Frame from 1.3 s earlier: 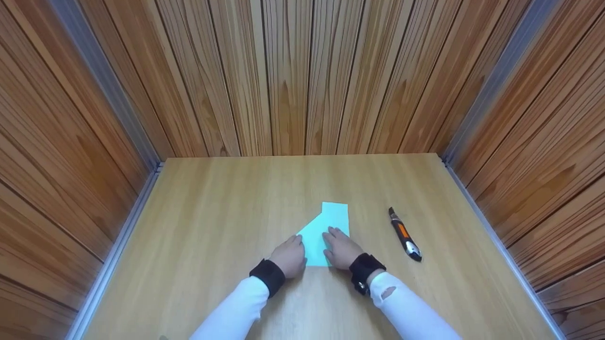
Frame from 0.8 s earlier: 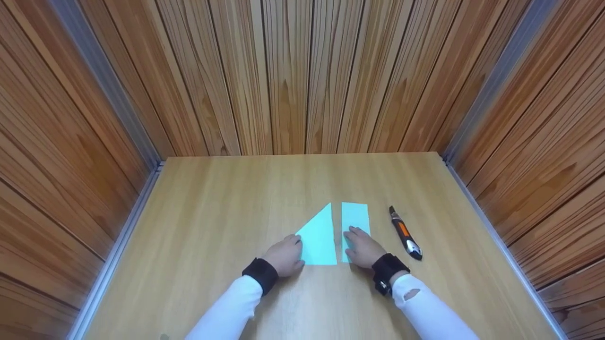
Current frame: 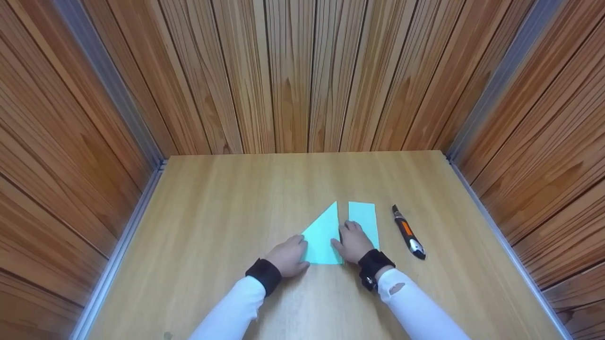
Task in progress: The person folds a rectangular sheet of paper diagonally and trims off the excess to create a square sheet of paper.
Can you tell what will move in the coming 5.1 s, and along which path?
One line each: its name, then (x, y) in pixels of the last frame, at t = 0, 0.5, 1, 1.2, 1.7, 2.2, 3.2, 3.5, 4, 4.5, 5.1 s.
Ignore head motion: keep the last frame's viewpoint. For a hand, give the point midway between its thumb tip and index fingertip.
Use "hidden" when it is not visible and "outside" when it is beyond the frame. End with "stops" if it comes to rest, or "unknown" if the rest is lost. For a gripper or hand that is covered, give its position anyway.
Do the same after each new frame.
large mint-green paper sheet: (320, 241) (319, 236) (313, 229) (313, 226) (316, 229) (310, 236) (308, 241) stops
left hand: (312, 252) (315, 249) (301, 224) (297, 225) (293, 220) (286, 232) (312, 245) (313, 247) (313, 247) (300, 262) (282, 282)
right hand: (341, 233) (336, 232) (341, 221) (339, 217) (346, 222) (347, 240) (343, 246) (325, 241) (314, 243) (323, 231) (335, 220)

